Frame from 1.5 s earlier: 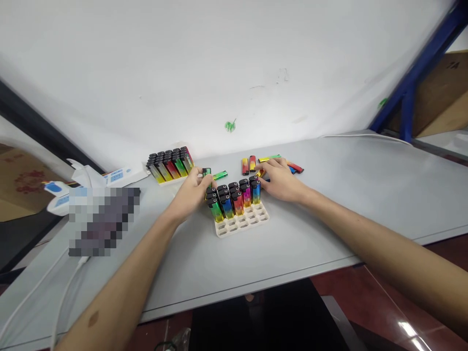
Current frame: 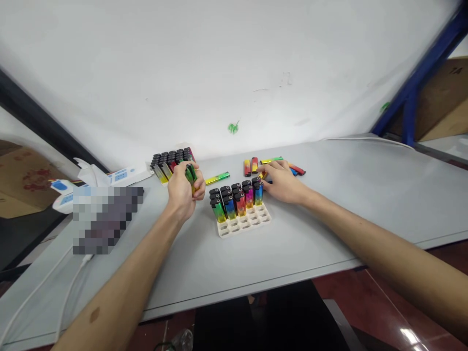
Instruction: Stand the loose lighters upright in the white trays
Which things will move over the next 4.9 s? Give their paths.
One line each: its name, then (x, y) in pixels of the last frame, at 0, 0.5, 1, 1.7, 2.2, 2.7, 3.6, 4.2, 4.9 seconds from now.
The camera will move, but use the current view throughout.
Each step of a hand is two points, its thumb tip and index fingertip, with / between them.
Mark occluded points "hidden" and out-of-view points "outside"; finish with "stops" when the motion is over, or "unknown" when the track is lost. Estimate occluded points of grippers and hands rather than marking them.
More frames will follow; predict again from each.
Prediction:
green and yellow lighter: (191, 175) (184, 161) (261, 193) (254, 197) (250, 200) stops
green and yellow lighter: (217, 178) (217, 178) (217, 178) (217, 178) (217, 178) (209, 167) (201, 173) (201, 172) (202, 155)
left hand: (194, 164)/(196, 168) (194, 152)/(194, 159) (266, 197)/(265, 191) (259, 196)/(255, 197) (222, 167)/(222, 165) (213, 177)/(208, 167) (198, 157)/(206, 176) (201, 158)/(207, 170) (207, 156)/(207, 154)

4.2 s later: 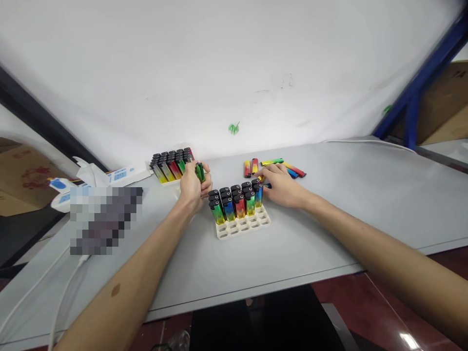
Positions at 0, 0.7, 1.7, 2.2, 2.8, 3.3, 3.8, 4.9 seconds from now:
green and yellow lighter: (200, 173) (202, 156) (265, 197) (258, 198) stops
blue and yellow lighter: hidden hidden (266, 185) (265, 183) (256, 169) (197, 167) (200, 176) (189, 150)
left hand: (200, 159)/(206, 171) (206, 157)/(206, 155) (268, 198)/(271, 194) (270, 194)/(265, 192) (257, 166)/(253, 172) (198, 150)/(206, 167) (202, 166)/(204, 178) (200, 145)/(196, 149)
right hand: (258, 186)/(254, 179) (257, 186)/(254, 179) (280, 184)/(274, 184) (279, 184)/(272, 183) (259, 173)/(254, 167) (260, 176)/(256, 170) (263, 182)/(262, 171) (266, 182)/(263, 176)

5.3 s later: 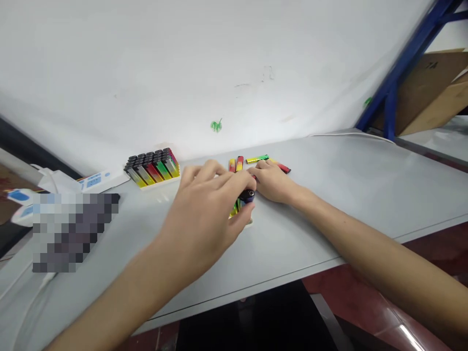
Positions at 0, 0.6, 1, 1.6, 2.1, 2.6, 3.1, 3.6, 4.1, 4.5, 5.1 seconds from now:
blue and yellow lighter: (247, 197) (249, 201) (244, 206) stops
red and yellow lighter: (244, 175) (240, 178) (241, 172) (208, 151) (174, 179) (175, 182) (175, 184) (172, 177) (197, 168) (235, 203) (235, 207)
red and yellow lighter: (240, 163) (240, 163) (240, 163) (240, 163) (241, 168) (248, 170) (247, 170) (248, 172) (250, 176) (253, 164) (244, 171)
left hand: (249, 201)/(252, 194) (250, 201)/(251, 201) (241, 179)/(236, 184) (213, 156)/(208, 165) (174, 165)/(179, 185) unknown
right hand: (251, 179)/(245, 176) (252, 180)/(253, 177) (246, 175)/(247, 172) (245, 164)/(243, 160) (243, 176)/(242, 171) (249, 177)/(252, 177) (248, 178)/(251, 178) (249, 178)/(255, 180) (254, 182)/(251, 177) (254, 172)/(249, 159) (245, 173)/(248, 169)

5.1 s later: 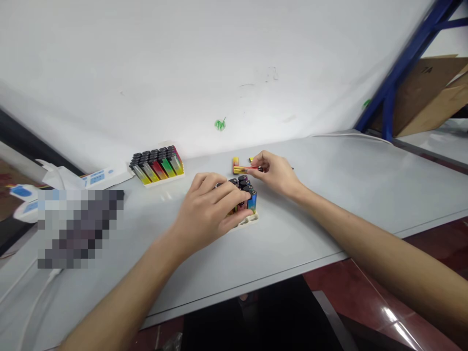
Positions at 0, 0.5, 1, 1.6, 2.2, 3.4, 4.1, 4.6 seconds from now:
red and yellow lighter: (249, 169) (248, 167) (248, 166) (225, 175) (200, 174) (179, 178) (179, 174) (189, 183)
red and yellow lighter: (235, 164) (235, 164) (235, 164) (235, 164) (235, 164) (258, 166) (256, 171) (251, 166)
left hand: (248, 206)/(247, 201) (242, 205)/(242, 206) (242, 204)/(245, 203) (219, 176)/(221, 180) (203, 173)/(202, 173) (176, 161)/(187, 176) (173, 154)/(184, 167) unknown
right hand: (249, 171)/(253, 167) (249, 165)/(253, 158) (248, 165)/(248, 158) (234, 175)/(236, 169) (243, 180)/(232, 173) (253, 159)/(253, 155) (251, 163)/(252, 177) (251, 161)/(253, 160)

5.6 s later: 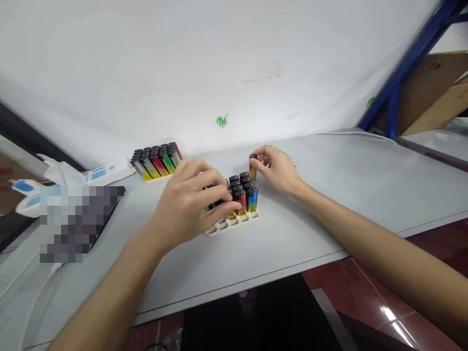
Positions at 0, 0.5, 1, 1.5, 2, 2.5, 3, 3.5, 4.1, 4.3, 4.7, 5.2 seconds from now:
red and yellow lighter: (217, 203) (187, 249) (188, 242) (218, 216) (231, 204) stops
red and yellow lighter: (253, 167) (250, 166) (245, 164) (244, 166) (245, 165) (234, 175) (222, 168) (191, 165) (190, 171) (188, 172) (183, 171) (189, 172)
red and yellow lighter: (287, 161) (287, 161) (287, 161) (287, 161) (287, 161) (287, 161) (287, 161) (280, 162) (273, 163) (274, 163) (276, 152) (263, 161)
left hand: (241, 203)/(230, 203) (243, 197)/(231, 203) (188, 256)/(180, 243) (215, 222)/(210, 211) (228, 205)/(230, 195) (206, 160)/(208, 160) (218, 157)/(219, 164) (201, 157)/(197, 163) (182, 146)/(196, 166) (182, 151)/(192, 170) (182, 159)/(189, 161) (180, 150)/(199, 165)
right hand: (252, 160)/(252, 160) (248, 167)/(253, 171) (246, 170)/(247, 171) (245, 171)/(246, 172) (246, 170)/(246, 172) (245, 172)/(244, 174) (236, 175)/(237, 176) (264, 165)/(264, 157) (272, 159)/(280, 166) (274, 162)/(282, 167) (274, 149)/(271, 148) (261, 156)/(259, 147)

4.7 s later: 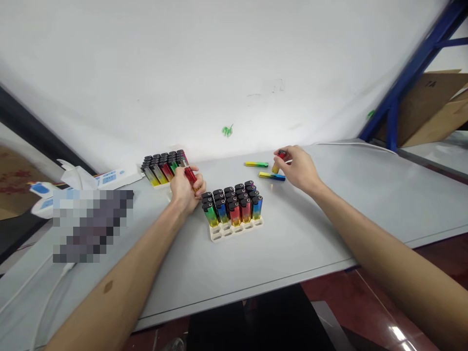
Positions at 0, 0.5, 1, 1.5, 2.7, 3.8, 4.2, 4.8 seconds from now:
red and yellow lighter: (191, 177) (196, 178) (201, 180) (200, 179) (215, 205) (224, 217) stops
red and yellow lighter: (279, 161) (267, 169) (260, 177) (258, 173) (256, 174) (254, 170) (250, 163) (187, 173)
left hand: (190, 166)/(197, 169) (189, 158)/(205, 173) (201, 167)/(206, 170) (201, 168)/(205, 169) (214, 212)/(227, 200) (227, 182)/(228, 177) (251, 171)/(245, 176) (187, 160)/(190, 182)
right hand: (278, 159)/(275, 157) (265, 165)/(263, 156) (256, 174)/(252, 166) (253, 177)/(254, 180) (251, 178)/(254, 183) (253, 174)/(250, 171) (255, 165)/(259, 162) (256, 178)/(260, 167)

